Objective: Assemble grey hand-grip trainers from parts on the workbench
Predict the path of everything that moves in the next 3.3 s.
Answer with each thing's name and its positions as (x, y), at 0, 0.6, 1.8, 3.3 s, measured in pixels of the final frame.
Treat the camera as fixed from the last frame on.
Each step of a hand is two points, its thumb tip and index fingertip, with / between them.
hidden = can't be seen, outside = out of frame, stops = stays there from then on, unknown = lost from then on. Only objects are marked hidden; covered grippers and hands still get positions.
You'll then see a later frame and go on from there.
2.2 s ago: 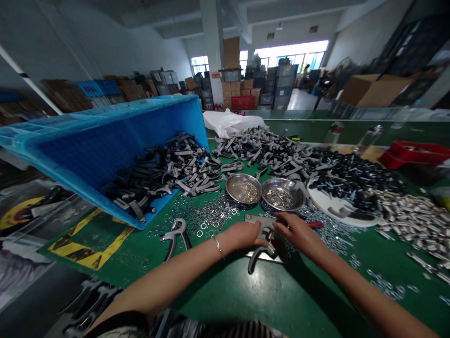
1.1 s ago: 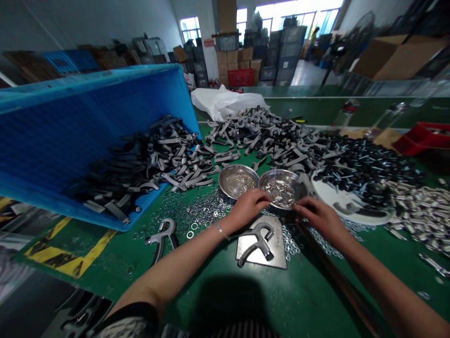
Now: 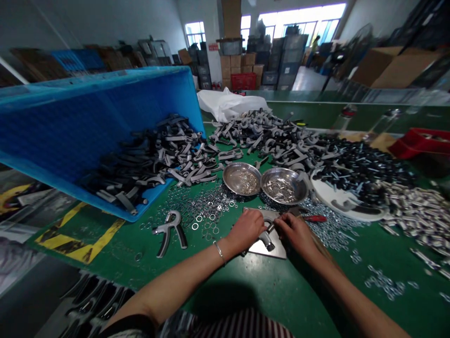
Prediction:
grey and black hand-grip trainer: (263, 238) (262, 236) (267, 227) (258, 228)
wooden-handled claw hammer: hidden (321, 260) (322, 267) (308, 253)
red-handled screwdriver: (316, 219) (316, 219) (316, 219) (282, 212)
left hand: (267, 229)/(262, 225) (263, 242)/(265, 229) (264, 231)/(261, 210) (261, 237)/(256, 222)
right hand: (276, 219)/(279, 225) (290, 227)/(293, 224) (316, 249)/(311, 255) (274, 210)/(275, 214)

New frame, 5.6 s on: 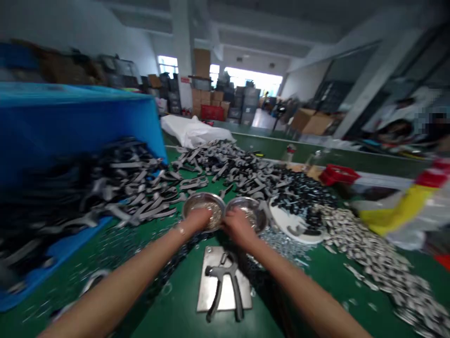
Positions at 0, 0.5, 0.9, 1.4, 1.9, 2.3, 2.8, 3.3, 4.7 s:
grey and black hand-grip trainer: (225, 279) (225, 279) (225, 279) (232, 277) (236, 273) (235, 271) (236, 268) stops
wooden-handled claw hammer: (278, 300) (278, 300) (278, 300) (278, 300) (278, 300) (278, 300) (278, 300) (294, 309) (281, 294)
left hand: (229, 211)/(226, 209) (219, 205)/(218, 206) (216, 209)/(218, 207) (235, 259)/(232, 259) (232, 274)/(239, 261) (224, 274)/(239, 261) (221, 221)/(225, 221) (222, 209)/(223, 211) (238, 243)/(236, 247)
right hand: (240, 222)/(242, 227) (223, 209)/(223, 207) (220, 209)/(222, 203) (237, 232)/(237, 236) (240, 263)/(239, 263) (248, 274)/(235, 264) (259, 279)/(241, 267) (296, 327)/(291, 306) (278, 295)/(272, 300)

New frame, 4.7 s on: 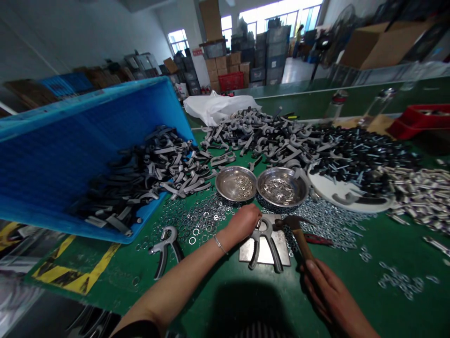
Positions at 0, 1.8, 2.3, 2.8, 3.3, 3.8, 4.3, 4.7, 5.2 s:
grey and black hand-grip trainer: (264, 238) (170, 243) stops
wooden-handled claw hammer: (309, 261) hidden (297, 280) stops
grey and black short-headed grip handle: hidden hidden (189, 180) (184, 207) (240, 214) (222, 239) (224, 252) (226, 254) (238, 249)
small shiny metal insert: hidden hidden hidden hidden (305, 226) (260, 231) (248, 255) (268, 254) (252, 252)
left hand: (260, 217)/(260, 221) (161, 249)/(162, 245) (194, 189)/(197, 188) (199, 206)/(199, 199) (241, 217)/(242, 217) (239, 241)/(241, 241) (245, 258)/(248, 255) (232, 259)/(235, 246) (241, 256)/(239, 238)

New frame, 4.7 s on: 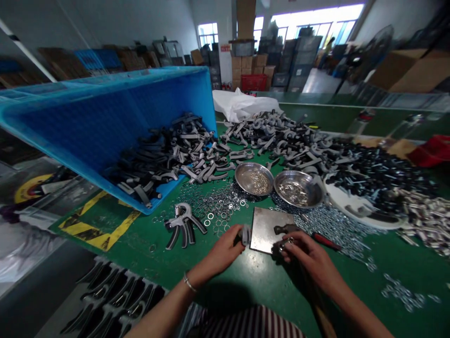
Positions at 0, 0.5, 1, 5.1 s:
grey and black short-headed grip handle: (244, 237) (256, 235) (250, 257) hidden
small shiny metal insert: (285, 243) (270, 239) (248, 239) hidden
left hand: (250, 242)/(253, 231) (258, 242)/(257, 226) (253, 250)/(255, 249) unknown
right hand: (286, 243)/(283, 240) (273, 238)/(275, 235) (252, 225)/(250, 229) unknown

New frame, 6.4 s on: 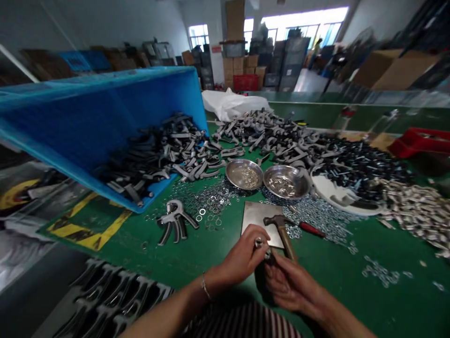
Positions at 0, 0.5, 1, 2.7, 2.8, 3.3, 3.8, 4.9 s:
wooden-handled claw hammer: (290, 252) (290, 252) (290, 252) hidden (315, 254) (317, 248) (298, 230) (326, 241)
grey and black short-headed grip handle: (264, 251) (263, 246) (267, 253) (261, 213) (257, 215) (261, 218) (261, 220) (253, 212)
small shiny metal insert: (259, 242) (259, 239) (264, 244) (273, 216) (273, 216) (273, 217) hidden hidden
left hand: (266, 242)/(268, 245) (267, 243)/(269, 245) (271, 242)/(272, 243) (254, 199)/(252, 201) (254, 205)/(252, 207) (264, 208)/(261, 211) (269, 231)/(261, 198) (234, 151)/(236, 152)

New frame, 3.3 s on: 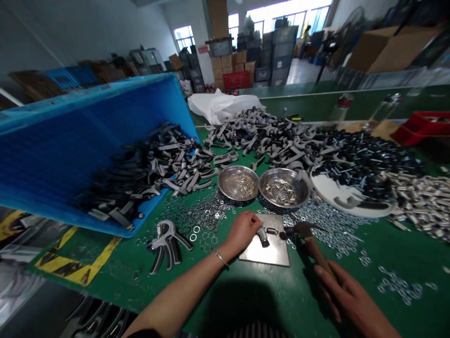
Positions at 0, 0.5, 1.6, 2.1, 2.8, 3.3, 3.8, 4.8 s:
wooden-handled claw hammer: (323, 267) (299, 247) (332, 256) stops
grey and black short-headed grip handle: (259, 234) (258, 237) (250, 226) (258, 244) (282, 296) (275, 302) (285, 312) (271, 237)
grey hook-shaped grip handle: hidden hidden (229, 157) (236, 187) (256, 267) (260, 265) (268, 284) (256, 230)
small shiny metal insert: (271, 231) hidden hidden hidden (284, 262) (276, 262) (290, 291) (273, 231)
left hand: (261, 221)/(259, 225) (269, 248)/(256, 212) (225, 159)/(227, 159) unknown
right hand: (315, 267)/(312, 267) (297, 249)/(299, 254) (267, 226)/(262, 223) unknown

